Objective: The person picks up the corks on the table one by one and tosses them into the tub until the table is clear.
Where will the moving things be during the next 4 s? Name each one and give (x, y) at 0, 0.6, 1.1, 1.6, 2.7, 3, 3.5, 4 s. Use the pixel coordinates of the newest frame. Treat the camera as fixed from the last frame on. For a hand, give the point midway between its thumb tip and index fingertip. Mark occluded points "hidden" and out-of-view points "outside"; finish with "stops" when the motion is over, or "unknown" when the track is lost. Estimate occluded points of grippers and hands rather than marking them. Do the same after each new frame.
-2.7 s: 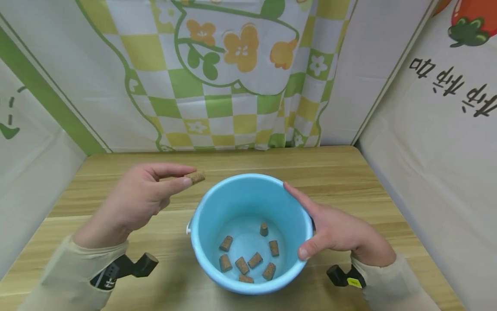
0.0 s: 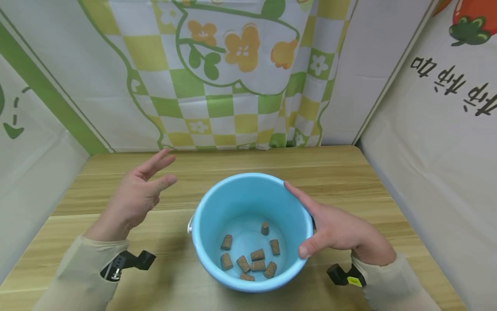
small brown cork: (138, 194) (138, 194) (138, 194) (138, 194) (143, 195) (144, 197) (142, 199) (148, 190)
left hand: (169, 161) (118, 160) (110, 180) (123, 187) (141, 189) (140, 189) (139, 193) (143, 187)

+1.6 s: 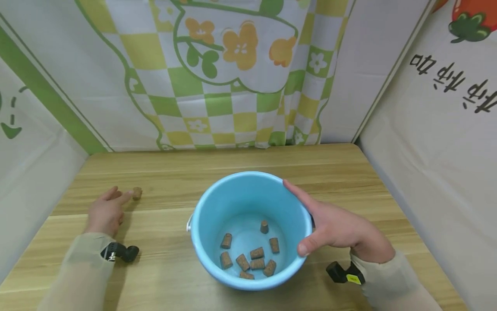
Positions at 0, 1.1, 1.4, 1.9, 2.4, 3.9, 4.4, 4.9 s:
small brown cork: (137, 193) (142, 194) (143, 197) (141, 198) (146, 189) (196, 176) (212, 180) (223, 187)
left hand: (122, 187) (140, 188) (139, 189) (138, 192) (142, 186) (193, 176) (208, 181) (217, 190)

